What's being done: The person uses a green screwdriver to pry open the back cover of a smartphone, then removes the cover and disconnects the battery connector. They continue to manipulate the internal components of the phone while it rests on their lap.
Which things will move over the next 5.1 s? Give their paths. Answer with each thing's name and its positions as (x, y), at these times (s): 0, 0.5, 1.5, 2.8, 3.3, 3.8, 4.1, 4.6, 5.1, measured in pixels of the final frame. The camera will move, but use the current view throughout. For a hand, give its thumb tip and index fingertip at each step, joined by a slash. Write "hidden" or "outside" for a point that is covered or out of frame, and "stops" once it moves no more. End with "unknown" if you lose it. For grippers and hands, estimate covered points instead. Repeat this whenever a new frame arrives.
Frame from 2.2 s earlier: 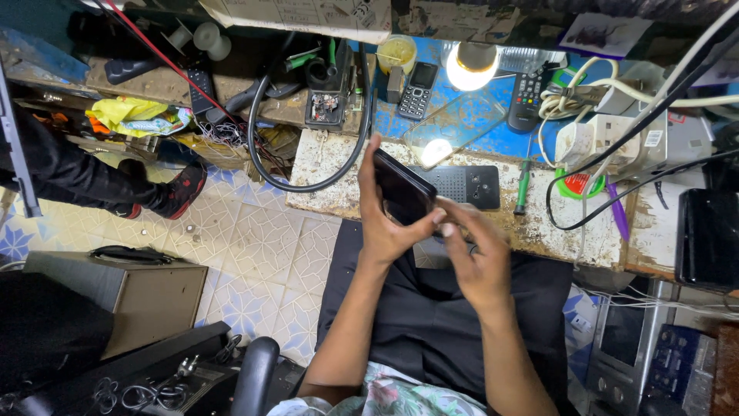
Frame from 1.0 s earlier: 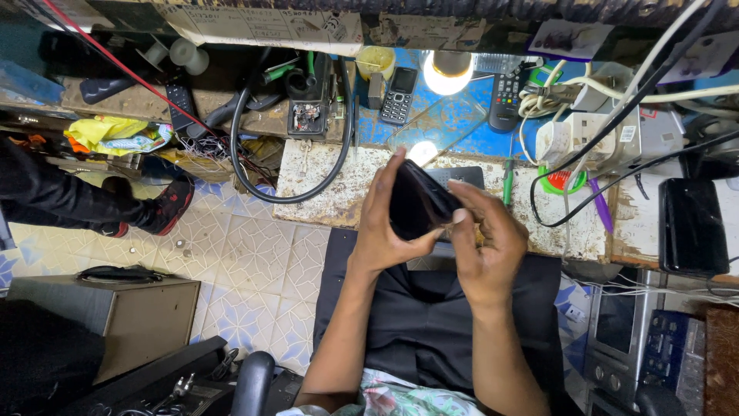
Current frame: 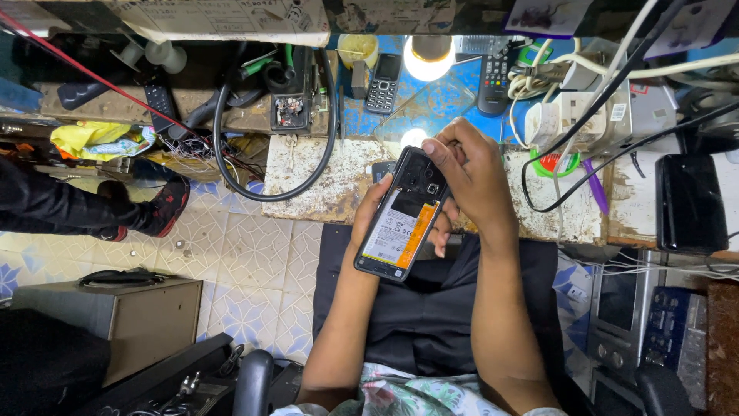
black smartphone with exposed battery: (403, 215) (405, 216) (345, 183) (358, 169) (355, 167) (377, 165) (417, 175) (408, 188) (395, 212)
left hand: (392, 183)/(449, 188) (401, 174)/(456, 186) (374, 187)/(340, 147) (402, 177)/(349, 159) (393, 173)/(344, 158) (405, 180)/(366, 150) (439, 211)/(392, 136) (424, 215)/(386, 152) (415, 245)/(374, 183)
right hand: (427, 145)/(437, 156) (430, 148)/(445, 158) (396, 181)/(384, 173) (402, 189)/(392, 188) (397, 197)/(384, 171) (411, 196)/(399, 165) (459, 181)/(464, 148) (461, 189)/(448, 169) (475, 211)/(453, 190)

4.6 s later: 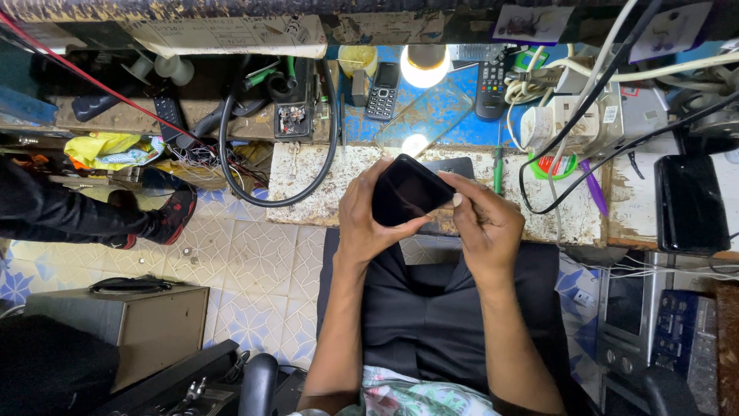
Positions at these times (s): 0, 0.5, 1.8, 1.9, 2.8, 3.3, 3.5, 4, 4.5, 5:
black smartphone with exposed battery: (409, 192) (398, 216) (370, 297) (377, 302) (367, 300) (371, 300) (371, 304) (382, 301) (386, 297) (385, 285)
thin metal pry tool: hidden hidden hidden hidden (382, 146) (376, 148) (378, 173) (387, 258) (406, 277) (415, 279)
clear phone case: (427, 118) (427, 118) (427, 118) (427, 118) (429, 120) (416, 125) (409, 128) (387, 137) stops
left hand: (426, 218)/(387, 157) (418, 248)/(376, 187) (351, 266)/(385, 263) (359, 264)/(392, 266) (343, 277)/(398, 289) (337, 274)/(405, 280) (343, 266)/(396, 277) (346, 266)/(375, 270) (367, 264)/(401, 278) (380, 275)/(402, 282)
right hand: (460, 192)/(448, 173) (475, 213)/(453, 192) (375, 263)/(370, 268) (374, 244)/(371, 252) (391, 148)/(384, 138) (385, 142)/(384, 144) (377, 142)/(371, 144) (392, 257)/(384, 252) (413, 277)/(410, 274) (424, 287)/(420, 282)

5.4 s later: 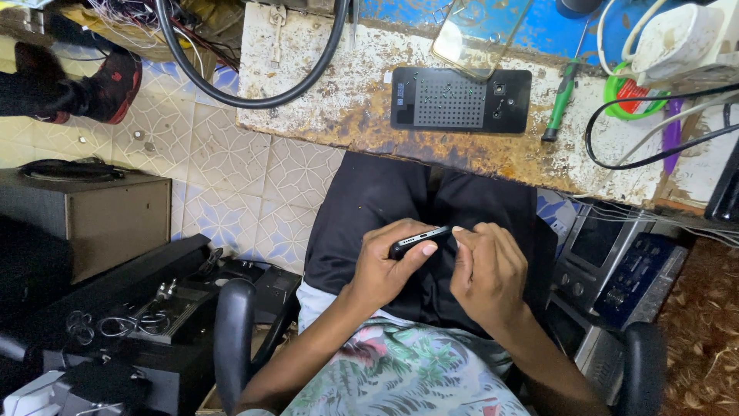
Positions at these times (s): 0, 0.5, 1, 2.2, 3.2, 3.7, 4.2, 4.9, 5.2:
black smartphone with exposed battery: (420, 242) (425, 248) (423, 258) (426, 245) (433, 247) (446, 253) (439, 251) (445, 252) (444, 248)
thin metal pry tool: (453, 231) (461, 243) (454, 258) hidden (461, 243) (463, 244) (468, 246) (475, 249) (479, 247)
left hand: (435, 243)/(441, 233) (447, 257)/(448, 246) (447, 268)/(451, 255) (447, 248)/(448, 240) (455, 251)/(456, 239) (428, 238)/(468, 238) (425, 239)/(465, 237) (433, 239)/(469, 242) (431, 242)/(464, 238)
right hand: (463, 240)/(454, 233) (476, 246)/(464, 244) (461, 261)/(457, 256) (458, 249)/(459, 260) (465, 240)/(465, 242) (473, 244)/(459, 246) (461, 255)/(451, 256) (463, 247)/(461, 253) (458, 248)/(451, 249)

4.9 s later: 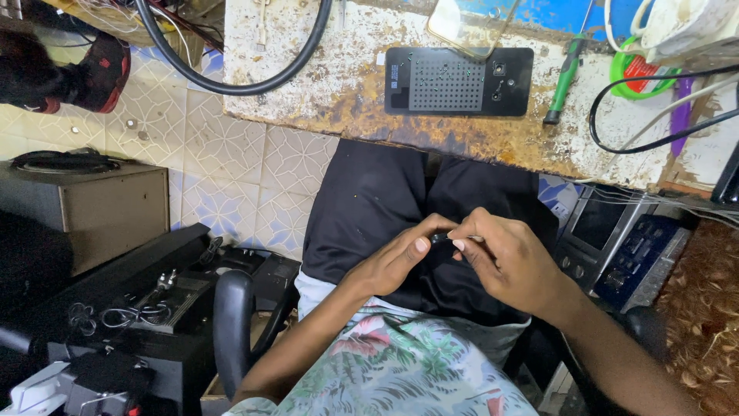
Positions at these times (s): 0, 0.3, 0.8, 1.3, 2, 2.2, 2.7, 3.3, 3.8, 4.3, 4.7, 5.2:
black smartphone with exposed battery: (440, 244) (439, 239) (454, 255) (414, 234) (434, 238) (446, 237) (432, 259) (446, 264) (453, 264) (432, 220) (406, 211) (403, 210)
black plastic phone midframe: hidden hidden hidden hidden hidden hidden (435, 211) (441, 220) (449, 235) (391, 226) (364, 224) (418, 206)
thin metal pry tool: (471, 239) (475, 237) (481, 235) (501, 193) (529, 135) stops
left hand: (427, 231)/(465, 232) (425, 233)/(459, 228) (449, 259)/(476, 247) (409, 225)/(451, 194) (439, 240)/(450, 195) (448, 248)/(458, 203) (424, 220)/(454, 198) (430, 226)/(453, 191) (452, 283)/(472, 211) (408, 217)/(429, 181) (370, 212)/(434, 178) (403, 218)/(399, 159)
right hand: (459, 237)/(456, 243) (453, 239)/(447, 239) (461, 247)/(463, 251) (516, 152)/(507, 143) (444, 254)/(446, 235) (454, 246)/(457, 235) (449, 248)/(455, 226) (477, 251)/(469, 244) (490, 254)/(483, 245) (470, 218)/(475, 183) (434, 259)/(435, 253) (439, 252)/(444, 229)

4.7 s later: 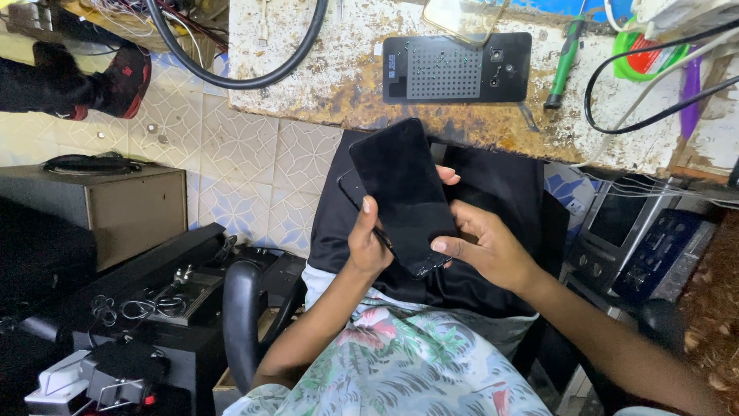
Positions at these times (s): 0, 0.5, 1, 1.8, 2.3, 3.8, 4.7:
black smartphone with exposed battery: (404, 194) (400, 192) (381, 196) (386, 200) (386, 206) (385, 209) (353, 201)
black plastic phone midframe: (361, 206) (415, 187) (414, 192) (440, 195) (429, 190) (423, 194) (504, 122)
left hand: (366, 193)/(431, 161) (396, 195)/(396, 143) (348, 193)/(391, 134) (370, 195)/(411, 150) (380, 202)/(411, 165) (371, 202)/(419, 171) (321, 185)/(358, 140)
right hand: (434, 242)/(435, 237) (437, 235)/(441, 211) (451, 245)/(442, 207) (458, 213)/(453, 210) (433, 223)/(440, 214) (427, 234)/(435, 229) (509, 170)/(545, 106)

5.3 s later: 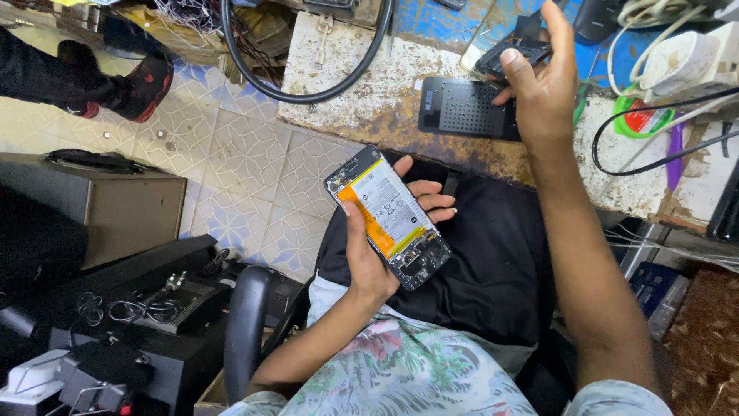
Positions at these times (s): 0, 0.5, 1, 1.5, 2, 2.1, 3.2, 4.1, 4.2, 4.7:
black smartphone with exposed battery: (387, 217) (409, 224) (385, 213) (493, 225) (449, 260) (441, 236) (448, 234) stops
black plastic phone midframe: (525, 46) (523, 43) (516, 61) stops
left hand: (347, 208)/(409, 161) (356, 207)/(447, 173) (340, 223)/(396, 155) (418, 267)/(487, 199) (424, 229)/(483, 256) (417, 202)/(476, 224) (420, 205)/(472, 235) (449, 213)/(465, 221) (447, 214)/(466, 223) (428, 208)/(468, 228)
right hand: (510, 52)/(544, 4) (513, 73)/(559, 17) (482, 195)/(463, 214) (567, 202)/(542, 200) (496, 210)/(477, 189) (497, 208)/(496, 192) (467, 234)/(475, 228) (461, 241)/(454, 226) (463, 241)/(457, 229) (457, 238)/(452, 215)

